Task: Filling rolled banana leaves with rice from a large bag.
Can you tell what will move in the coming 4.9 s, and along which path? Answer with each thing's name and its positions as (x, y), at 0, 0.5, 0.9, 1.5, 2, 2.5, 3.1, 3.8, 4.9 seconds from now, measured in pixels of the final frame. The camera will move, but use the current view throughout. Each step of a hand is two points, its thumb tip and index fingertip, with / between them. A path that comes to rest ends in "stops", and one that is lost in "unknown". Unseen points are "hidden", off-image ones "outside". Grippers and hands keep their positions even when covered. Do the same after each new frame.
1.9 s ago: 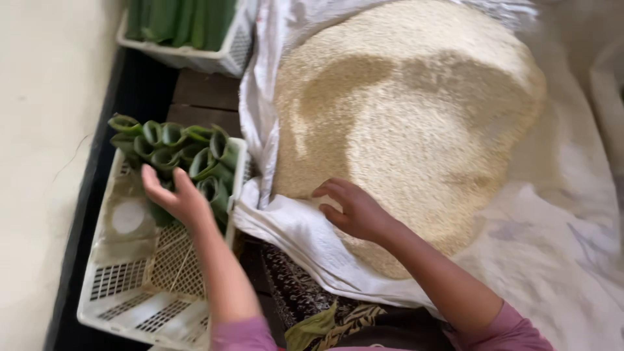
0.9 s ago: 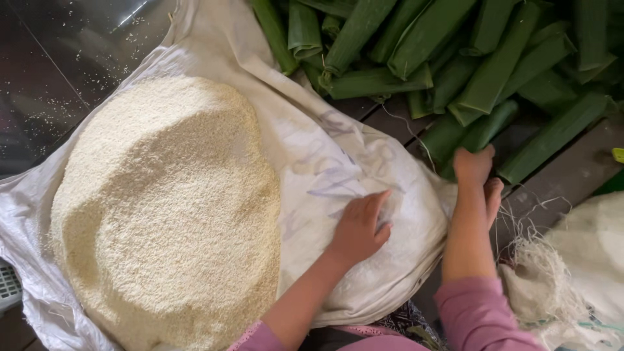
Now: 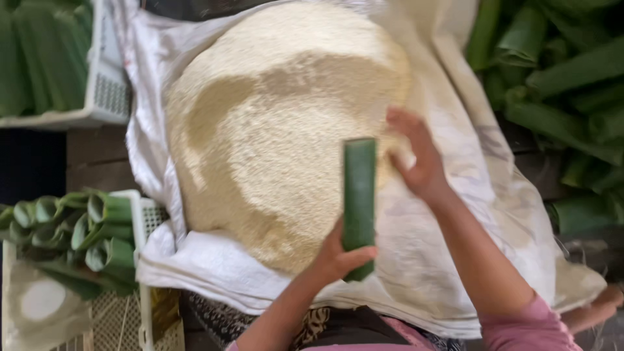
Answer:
rolled banana leaf tube: (359, 208) (268, 207) (276, 201) (272, 209) (240, 217) (122, 269) (126, 283) stops
rolled banana leaf tube: hidden hidden hidden hidden hidden hidden hidden (590, 163) (289, 215)
left hand: (376, 253)/(366, 220) (294, 229)/(258, 208) (296, 224)/(264, 203) (295, 226)/(260, 207) (262, 234)/(240, 217) (159, 267)/(136, 269) (196, 245)/(158, 236) (470, 198)/(489, 180) (299, 237)/(268, 211)
right hand: (391, 148)/(387, 123) (317, 138)/(297, 141) (289, 107)/(253, 109) (240, 139)/(237, 157) (222, 242)/(222, 233) (121, 279)/(127, 270) (396, 144)/(398, 137) (586, 172)/(593, 175) (342, 138)/(330, 142)

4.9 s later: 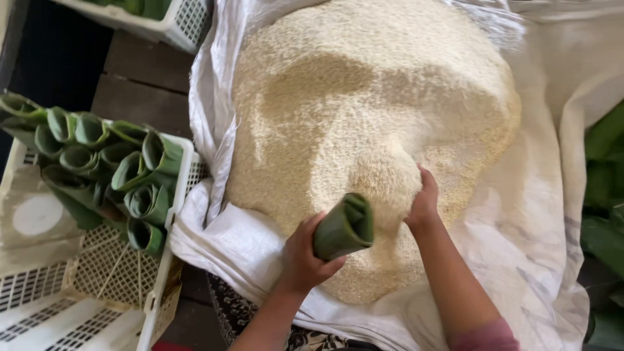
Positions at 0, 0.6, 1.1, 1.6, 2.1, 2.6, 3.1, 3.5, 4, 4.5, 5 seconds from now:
rolled banana leaf tube: (342, 227) (364, 231) (371, 233) (269, 254) (144, 220) (122, 251) stops
rolled banana leaf tube: outside outside outside outside outside outside outside (595, 253) outside (393, 277) (366, 264)
left hand: (344, 253)/(323, 216) (356, 256)/(342, 217) (355, 259)/(348, 218) (270, 266)/(256, 253) (162, 231)/(123, 223) (157, 223)/(102, 218) (465, 274)/(484, 257) (543, 327)/(565, 318) outside/(599, 288) (363, 275)/(340, 236) (359, 274)/(341, 233)
right hand: (417, 165)/(399, 161) (482, 173)/(420, 171) (444, 212)/(423, 226) (290, 306)/(288, 249) (146, 248)/(135, 222) (373, 207)/(369, 200) (488, 254)/(490, 243) outside/(601, 287) outside (494, 126)/(484, 118) (422, 180)/(393, 177)

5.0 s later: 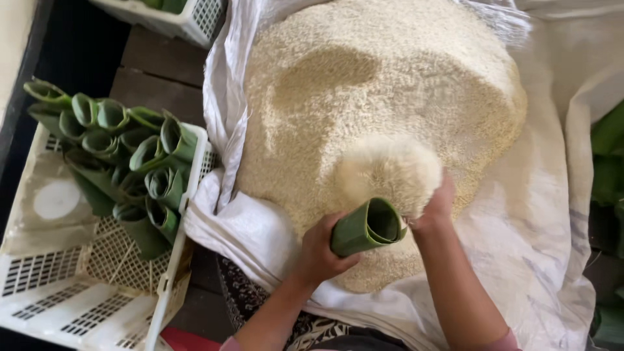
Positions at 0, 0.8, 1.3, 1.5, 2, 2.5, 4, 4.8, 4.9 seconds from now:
rolled banana leaf tube: (368, 227) (370, 237) (166, 282) (38, 265) (121, 212) hidden (102, 228) stops
left hand: (362, 250)/(344, 210) (362, 256)/(353, 216) (234, 257)/(210, 238) (83, 243)/(58, 253) (142, 208)/(120, 211) (374, 232)/(376, 224) (362, 254)/(357, 220) (359, 257)/(342, 217) (353, 254)/(341, 220)
right hand: (421, 157)/(393, 156) (443, 176)/(412, 208) (309, 242)/(305, 214) (230, 277)/(213, 251) (214, 255)/(203, 239) (391, 228)/(390, 219) (512, 137)/(485, 136) (443, 152)/(413, 140) (448, 156)/(410, 144)

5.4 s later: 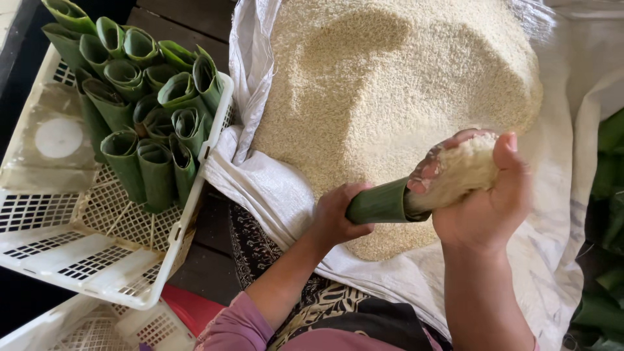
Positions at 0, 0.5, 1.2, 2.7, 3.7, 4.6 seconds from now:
rolled banana leaf tube: (387, 202) (361, 185) (97, 154) hidden hidden (108, 143)
rolled banana leaf tube: hidden hidden hidden (598, 315) (365, 190) (396, 202)
left hand: (371, 223)/(367, 188) (357, 205)/(348, 185) (129, 148)/(106, 145) (550, 310)/(568, 311) (360, 215)/(343, 180) (374, 227)/(372, 188)
right hand: (508, 142)/(460, 144) (419, 175)/(423, 149) (151, 191)/(134, 166) (560, 306)/(592, 333) (487, 100)/(475, 97) (558, 129)/(522, 103)

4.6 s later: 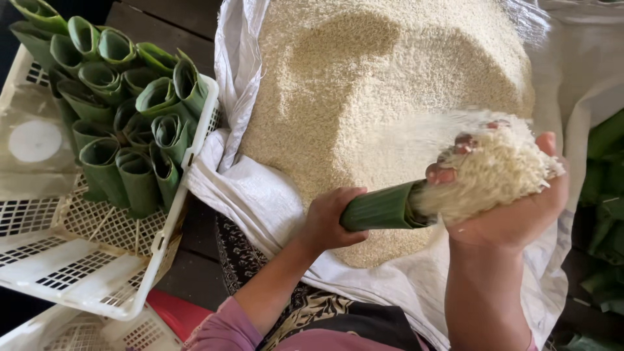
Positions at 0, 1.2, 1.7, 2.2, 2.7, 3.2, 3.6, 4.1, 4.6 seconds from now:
rolled banana leaf tube: (387, 207) (45, 180) (77, 136) (58, 153) stops
rolled banana leaf tube: hidden hidden hidden hidden outside (560, 280) (471, 208) (351, 213) (376, 209)
left hand: (366, 231)/(363, 192) (95, 182)/(54, 189) (104, 160)/(83, 159) (289, 166)/(266, 144) (528, 295)/(546, 286) (536, 294)/(592, 298) (447, 245)/(448, 198) (344, 232)/(338, 195) (360, 232)/(356, 193)
right hand: (550, 145)/(515, 117) (150, 225)/(128, 184) (164, 189)/(150, 186) (362, 181)/(360, 177) (593, 341)/outside (575, 322)/(581, 308) (559, 228)/(569, 207) (423, 130)/(414, 129) (505, 132)/(463, 117)

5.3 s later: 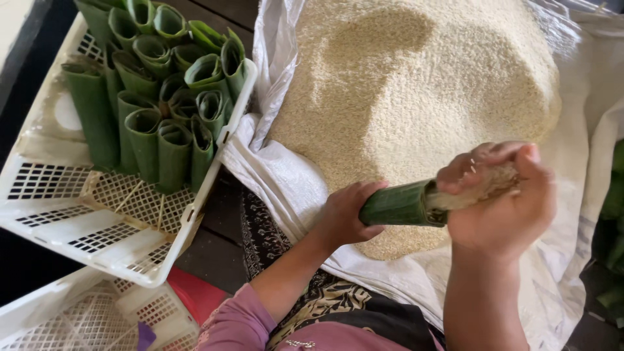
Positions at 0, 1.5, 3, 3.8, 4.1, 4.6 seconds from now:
rolled banana leaf tube: (402, 205) hidden hidden (185, 182) stops
rolled banana leaf tube: hidden hidden (529, 265) (399, 207) (408, 205) (416, 212)
left hand: (381, 226)/(384, 184) (245, 162)/(215, 138) (482, 267)/(509, 246) (384, 226)/(380, 188) (388, 225)/(386, 189) (394, 226)/(393, 192)
right hand: (522, 156)/(491, 165) (300, 179)/(301, 173) (562, 277)/(557, 261) (453, 155)/(441, 155) (538, 143)/(504, 135) (577, 177)/(551, 176)

